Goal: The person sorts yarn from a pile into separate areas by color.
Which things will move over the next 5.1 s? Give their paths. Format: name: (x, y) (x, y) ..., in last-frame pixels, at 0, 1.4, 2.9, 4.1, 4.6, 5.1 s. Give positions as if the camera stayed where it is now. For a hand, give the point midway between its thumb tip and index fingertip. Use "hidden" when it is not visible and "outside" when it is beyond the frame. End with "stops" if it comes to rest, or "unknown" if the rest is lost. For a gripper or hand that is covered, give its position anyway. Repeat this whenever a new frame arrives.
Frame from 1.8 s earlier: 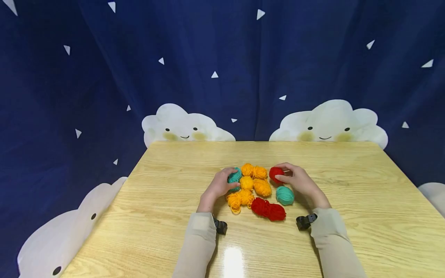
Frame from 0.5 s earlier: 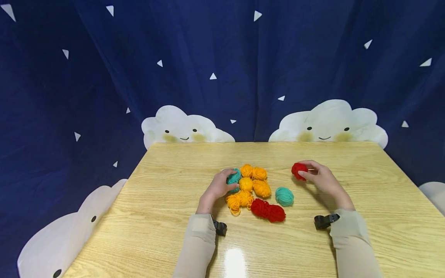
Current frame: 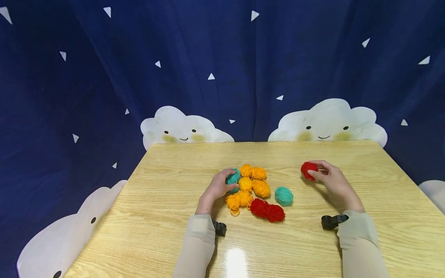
small red yarn ball: (309, 171) (326, 174) (323, 174) stops
teal yarn skein with wrapped middle: hidden (233, 180) (229, 174) (243, 155) (246, 157) (247, 159)
right hand: (310, 166) (326, 169) (326, 170) stops

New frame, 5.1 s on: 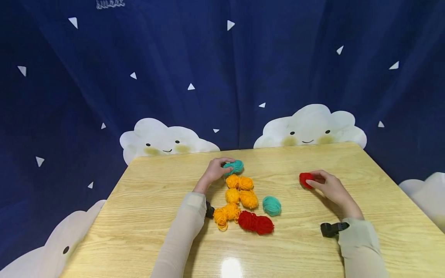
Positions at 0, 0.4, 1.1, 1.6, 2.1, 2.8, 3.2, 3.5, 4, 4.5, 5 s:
left hand: (236, 165) (236, 165) (233, 166) (229, 163) (227, 166) stops
right hand: (309, 176) (309, 176) (309, 176) (308, 176) (304, 173) (282, 180) (271, 190) (264, 198) (255, 215) (255, 223) (255, 225)

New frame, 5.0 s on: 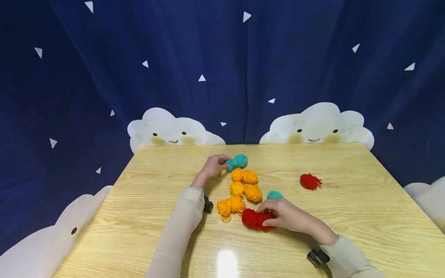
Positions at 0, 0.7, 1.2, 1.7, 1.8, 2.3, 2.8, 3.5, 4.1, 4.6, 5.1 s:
long red yarn skein: (259, 220) (258, 219) (263, 216) (270, 212) (272, 211) (285, 198) (295, 193) (303, 189) (307, 189) stops
right hand: (261, 219) (261, 217) (265, 214) (273, 209) (275, 208) (290, 197) (300, 191) (308, 188) (311, 189) stops

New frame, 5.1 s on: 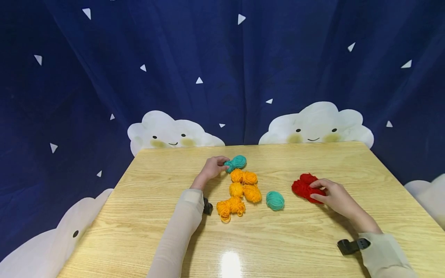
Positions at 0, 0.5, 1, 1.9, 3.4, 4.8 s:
orange yarn skein with loose loops: (230, 208) (230, 208) (230, 208) (230, 208) (225, 194) (186, 178)
left hand: (231, 163) (227, 163) (225, 173) (236, 199) (227, 191) (189, 175)

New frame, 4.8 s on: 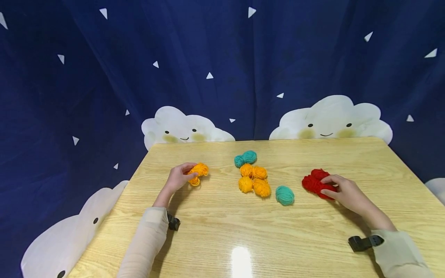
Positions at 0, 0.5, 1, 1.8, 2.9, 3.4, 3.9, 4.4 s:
orange yarn skein with loose loops: (197, 172) (190, 172) stops
left hand: (199, 169) (192, 169) (191, 169) (191, 171) (203, 166) (220, 170) (236, 176) (246, 178)

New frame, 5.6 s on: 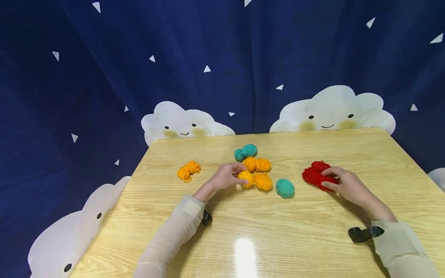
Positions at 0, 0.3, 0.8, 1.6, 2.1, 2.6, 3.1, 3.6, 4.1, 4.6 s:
round yellow-orange yarn ball: (245, 179) (245, 176) (232, 172) (199, 171) (193, 172) stops
left hand: (249, 177) (248, 173) (234, 170) (201, 169) (196, 170) (194, 169) (197, 164) (223, 167) (246, 173) (258, 177)

